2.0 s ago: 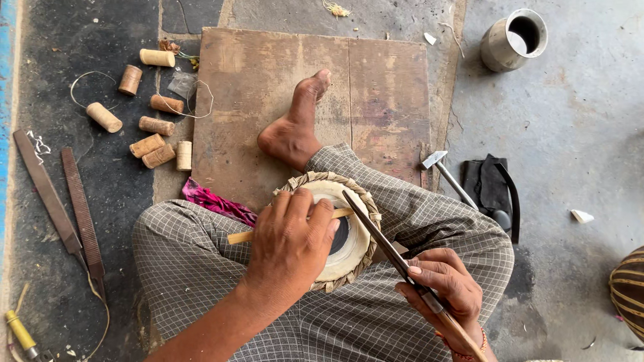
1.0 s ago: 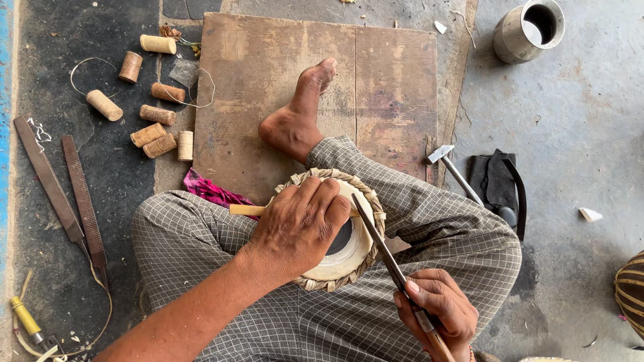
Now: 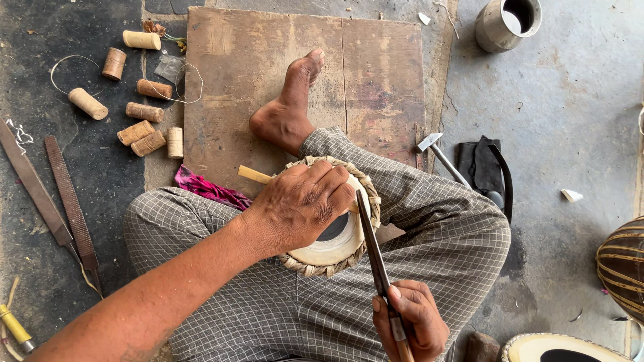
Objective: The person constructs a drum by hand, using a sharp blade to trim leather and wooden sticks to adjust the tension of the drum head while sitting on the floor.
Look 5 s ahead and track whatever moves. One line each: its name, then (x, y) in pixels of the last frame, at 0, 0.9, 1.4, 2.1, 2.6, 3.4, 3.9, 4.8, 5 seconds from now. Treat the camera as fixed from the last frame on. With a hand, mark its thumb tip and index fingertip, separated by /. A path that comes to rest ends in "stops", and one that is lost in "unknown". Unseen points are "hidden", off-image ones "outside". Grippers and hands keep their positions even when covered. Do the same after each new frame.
long blade with wooden handle: (385, 292) (404, 206) (431, 213) (419, 239) (416, 246) (403, 267) (394, 279) (422, 285) (461, 283)
flat bamboo strip: (287, 187) (288, 221) (288, 221) (294, 204) (294, 194) (293, 184) (287, 182) (283, 192) (270, 202)
left hand: (342, 203)/(343, 186) (289, 250)/(267, 191) (292, 255)/(266, 240) (339, 194)/(334, 178) (339, 193)/(335, 181) (344, 196)/(343, 179) (345, 199)/(349, 179) (336, 216)/(337, 189) (327, 222)/(313, 189)
right hand: (375, 296)/(392, 291) (407, 209)/(408, 193) (418, 212)/(431, 196) (402, 248)/(415, 229) (402, 253)/(414, 239) (391, 273)/(408, 264) (383, 285)/(399, 277) (415, 307)/(430, 303) (462, 296)/(477, 292)

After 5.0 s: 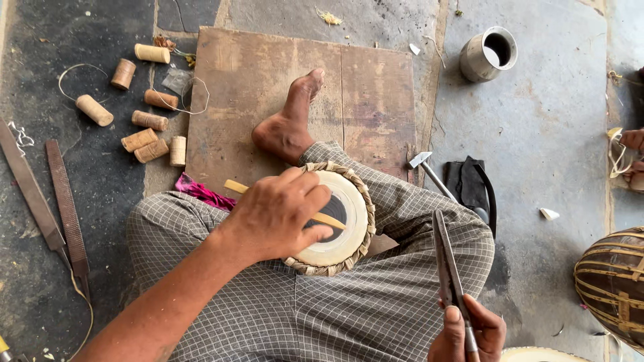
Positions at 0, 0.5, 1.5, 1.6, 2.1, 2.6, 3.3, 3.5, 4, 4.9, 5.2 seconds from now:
long blade with wooden handle: (454, 295) (445, 284) (382, 176) (380, 175) (380, 185) (414, 217) (403, 231) (404, 233) (404, 245) (395, 208) (391, 178)
flat bamboo strip: (286, 205) (278, 205) (263, 206) (265, 210) (282, 224) (277, 238) (279, 237) (281, 235) (284, 229) (285, 153) (272, 185)
left hand: (328, 233)/(316, 201) (260, 111)/(263, 112) (278, 201)/(271, 198) (282, 209)/(268, 194) (319, 217)/(321, 200) (324, 213)/(324, 192) (334, 212)/(333, 187) (333, 209)/(331, 194) (337, 210)/(333, 197) (279, 158)/(283, 139) (270, 194)/(275, 174)
right hand: (455, 307)/(469, 304) (448, 294)/(456, 286) (384, 171)/(378, 166) (383, 169)/(377, 165) (381, 179)/(376, 173) (402, 222)/(412, 202) (395, 243)/(402, 222) (395, 243)/(403, 226) (394, 254)/(404, 239) (404, 214)/(400, 199) (401, 178)/(396, 168)

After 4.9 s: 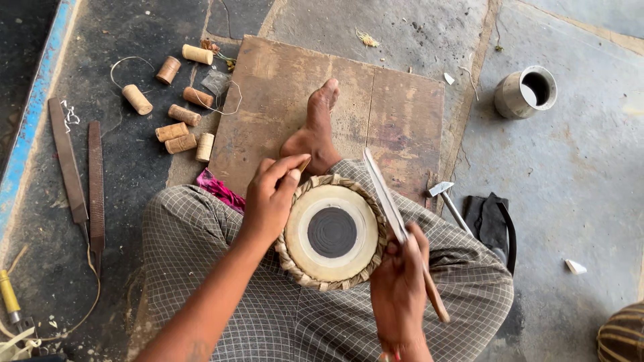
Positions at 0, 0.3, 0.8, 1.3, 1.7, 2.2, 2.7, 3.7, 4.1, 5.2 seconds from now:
small tabla drum with braided rim: (331, 232) (332, 237) (333, 236) (326, 233) (328, 233) (329, 233) (328, 232) (326, 229) (324, 228) (318, 228)
long blade with wooden handle: (404, 236) (405, 205) (430, 239) (441, 253) (416, 259) (409, 256) (408, 263) (401, 277) (396, 284) (376, 304)
flat bamboo strip: (302, 166) (285, 195) (262, 234) (275, 243) (282, 244) (285, 243) (286, 235) (287, 221) (290, 217) (293, 205)
left hand: (295, 170)/(302, 152) (281, 204)/(289, 186) (310, 226)/(324, 199) (326, 224)/(326, 210) (334, 225)/(335, 203) (338, 227)/(339, 205) (338, 218)/(334, 210) (343, 220)/(342, 204) (345, 220)/(344, 204) (344, 227)/(349, 211)
right hand: (414, 244)/(411, 228) (415, 207)/(411, 195) (439, 242)/(435, 230) (441, 254)/(445, 241) (406, 269)/(421, 252) (399, 269)/(408, 249) (398, 269)/(407, 256) (392, 283)/(403, 273) (388, 291)/(401, 281) (368, 314)/(382, 303)

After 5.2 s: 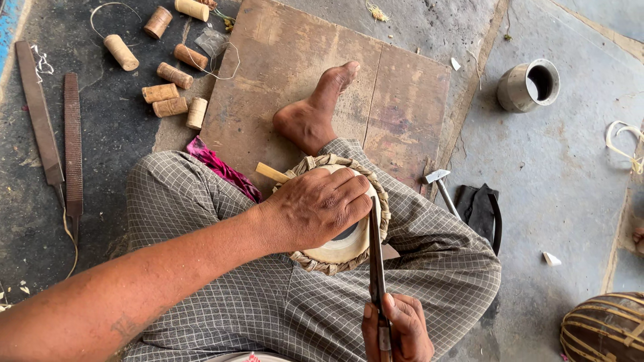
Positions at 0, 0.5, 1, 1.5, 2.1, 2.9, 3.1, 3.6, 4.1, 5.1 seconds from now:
small tabla drum with braided rim: (331, 214) (324, 210) (324, 229) (326, 235) (331, 222) (331, 216) stops
long blade with wooden handle: (379, 292) (362, 302) (395, 244) (409, 218) (429, 229) (404, 260) (405, 259) (402, 268) (399, 276) (413, 278)
flat bamboo strip: (302, 187) (299, 171) (282, 180) (264, 190) (279, 218) (283, 219) (284, 220) (286, 218) (290, 210) (244, 157)
left hand: (356, 213)/(362, 197) (351, 216)/(357, 203) (308, 153)/(312, 143) (261, 202)/(264, 190) (330, 218)/(332, 204) (345, 214)/(348, 192) (346, 213)/(348, 194) (347, 214)/(347, 197) (352, 216)/(351, 199) (319, 147)/(331, 131)
right hand: (370, 301)/(388, 292) (355, 321)/(374, 318) (408, 249)/(403, 237) (421, 223)/(413, 210) (438, 230)/(434, 215) (396, 273)/(410, 252) (398, 273)/(410, 251) (393, 280)/(405, 263) (388, 290)/(403, 271) (405, 303)/(420, 296)

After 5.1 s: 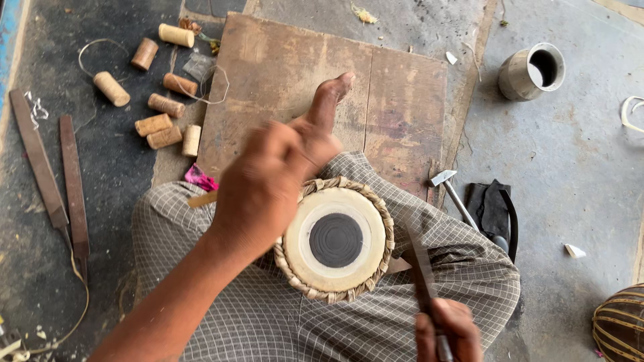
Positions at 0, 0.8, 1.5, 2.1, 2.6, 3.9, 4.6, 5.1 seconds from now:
long blade with wooden handle: (427, 292) (431, 232) (426, 285) (411, 285) (406, 292) (404, 230) (407, 181) (420, 187)
flat bamboo strip: (241, 188) (294, 195) (286, 242) (288, 238) (292, 233) (301, 152) (265, 220) (273, 201)
left hand: (317, 169)/(328, 153) (288, 209)/(291, 185) (344, 238)/(351, 211) (348, 237)/(353, 215) (351, 238)/(352, 219) (297, 163)/(301, 149) (260, 233)/(266, 215) (270, 214)/(267, 196)
right hand: (421, 319)/(436, 310) (442, 240)/(438, 222) (413, 305)/(435, 287) (398, 297)/(412, 280) (394, 304)/(408, 291) (416, 238)/(408, 223) (417, 184)/(410, 170) (429, 189)/(424, 174)

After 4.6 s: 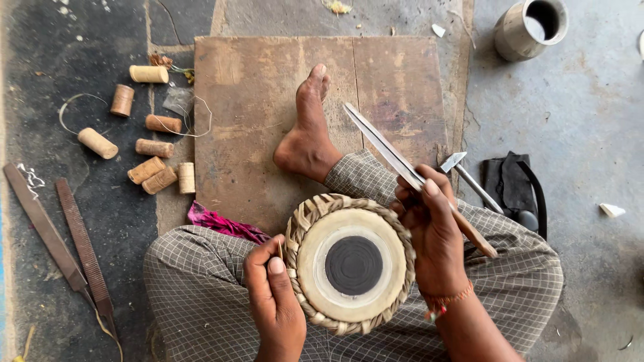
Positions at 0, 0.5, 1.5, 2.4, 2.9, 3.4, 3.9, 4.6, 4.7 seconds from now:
small tabla drum with braided rim: (351, 263) (349, 249) (345, 249) (350, 246) (350, 245) (352, 245) (350, 244) stops
long blade with wooden handle: (419, 182) (434, 185) (442, 280) (438, 279) (432, 286) (427, 293) (409, 308) (421, 202) (422, 202)
flat bamboo strip: (280, 248) (283, 231) (303, 261) (305, 256) (307, 248) (310, 240) (311, 229) (289, 201) (288, 203)
left hand: (277, 263)/(280, 243) (282, 245)/(276, 228) (361, 246)/(363, 218) (365, 238)/(363, 219) (367, 239)/(366, 218) (368, 244)/(372, 221) (371, 247)/(372, 235) (283, 212)/(291, 189) (281, 212)/(291, 192)
right hand: (430, 185)/(419, 170) (443, 186)/(436, 171) (429, 293)/(447, 279) (427, 287)/(442, 277) (423, 294)/(437, 287) (420, 305)/(436, 297) (412, 332)/(424, 325) (435, 208)/(424, 195) (436, 208)/(424, 195)

